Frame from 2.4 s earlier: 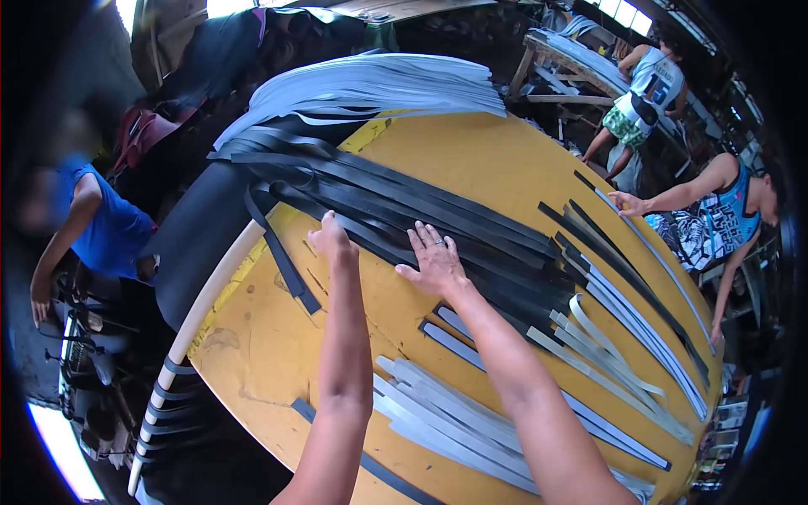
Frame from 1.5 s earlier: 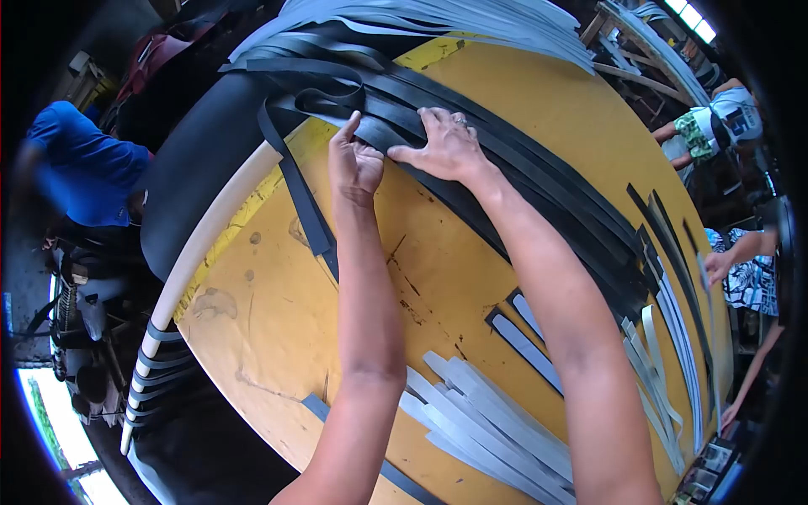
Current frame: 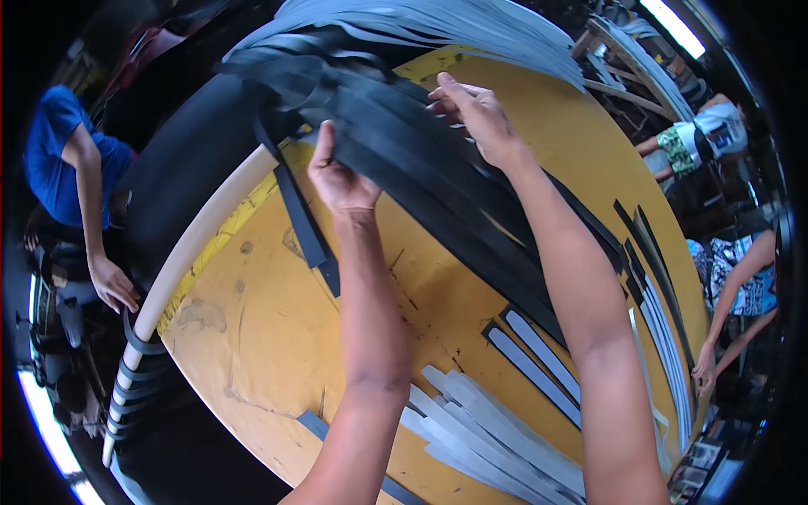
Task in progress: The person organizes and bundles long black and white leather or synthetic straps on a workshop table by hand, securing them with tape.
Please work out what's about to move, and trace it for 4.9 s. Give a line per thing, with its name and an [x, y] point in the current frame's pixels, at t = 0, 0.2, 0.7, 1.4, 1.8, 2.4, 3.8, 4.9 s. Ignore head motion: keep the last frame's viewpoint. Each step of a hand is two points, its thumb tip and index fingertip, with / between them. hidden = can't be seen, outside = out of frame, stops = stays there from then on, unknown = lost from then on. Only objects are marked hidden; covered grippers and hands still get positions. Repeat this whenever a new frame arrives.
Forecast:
bundle of black straps: [398, 151] [404, 168] [418, 186] [448, 203] [448, 208] [448, 208] [413, 174] [404, 184]
single black strap: hidden hidden hidden [480, 114] [527, 104] [532, 130] hidden hidden
left hand: [322, 126]/[345, 106] [312, 136]/[352, 101] [308, 143]/[348, 101] [315, 139]/[349, 104] [312, 139]/[345, 104] [308, 140]/[341, 103] [287, 132]/[342, 93] [256, 128]/[318, 83]
right hand: [438, 80]/[431, 97] [446, 101]/[457, 111] [448, 132]/[457, 123] [522, 194]/[511, 174] [585, 143]/[569, 143] [610, 181]/[606, 190] [438, 205]/[455, 178] [422, 215]/[411, 185]

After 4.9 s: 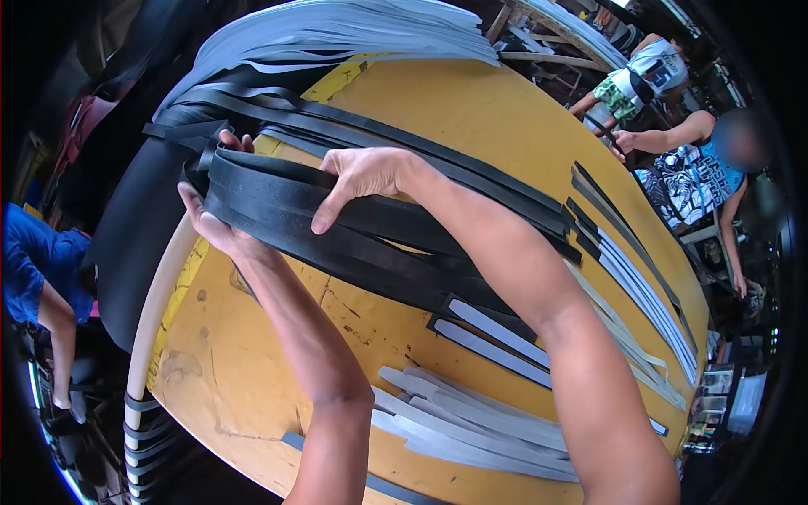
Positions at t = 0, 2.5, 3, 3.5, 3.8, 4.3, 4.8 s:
bundle of black straps: [309, 208] hidden hidden [235, 203] [217, 206] [185, 199] hidden

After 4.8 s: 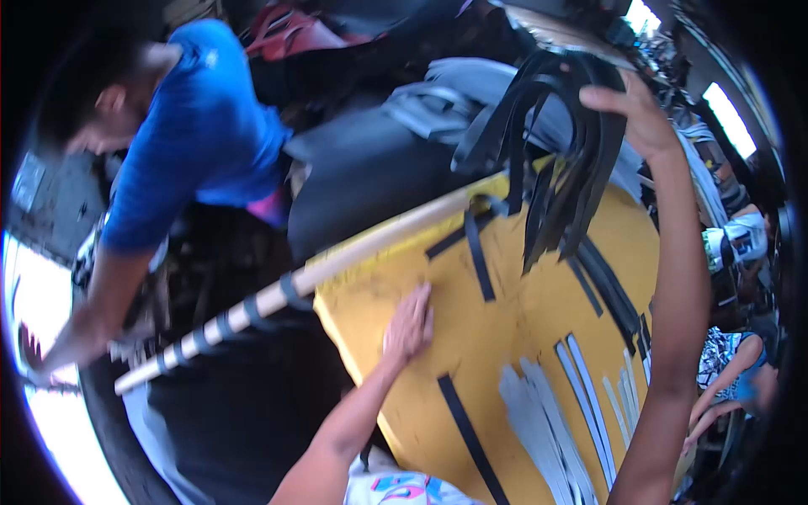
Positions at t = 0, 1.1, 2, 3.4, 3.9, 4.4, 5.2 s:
bundle of black straps: [562, 133] outside outside hidden hidden hidden hidden
left hand: [430, 310]/[427, 286] [441, 110]/[441, 90] [429, 93]/[422, 84] unknown

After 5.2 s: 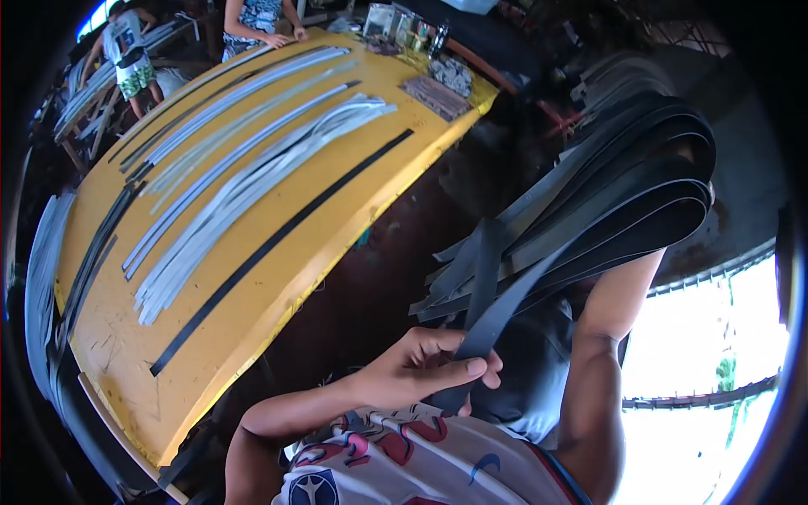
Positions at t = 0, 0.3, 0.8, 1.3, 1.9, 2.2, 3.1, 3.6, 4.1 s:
bundle of black straps: [606, 189] [620, 209] [596, 198] [621, 188] [648, 178] [695, 153] [647, 173] [655, 161] [651, 198]
left hand: [480, 365]/[491, 363] [464, 381]/[468, 370] [448, 313]/[461, 301] [391, 234]/[391, 252] [279, 329]/[262, 265] [533, 200]/[561, 118] [355, 215]/[367, 281] [314, 274]/[307, 276] [380, 284]/[376, 281]
right hand: [626, 218]/[615, 212] [642, 209]/[632, 204] [669, 145]/[659, 140] [696, 117]/[687, 112] unknown

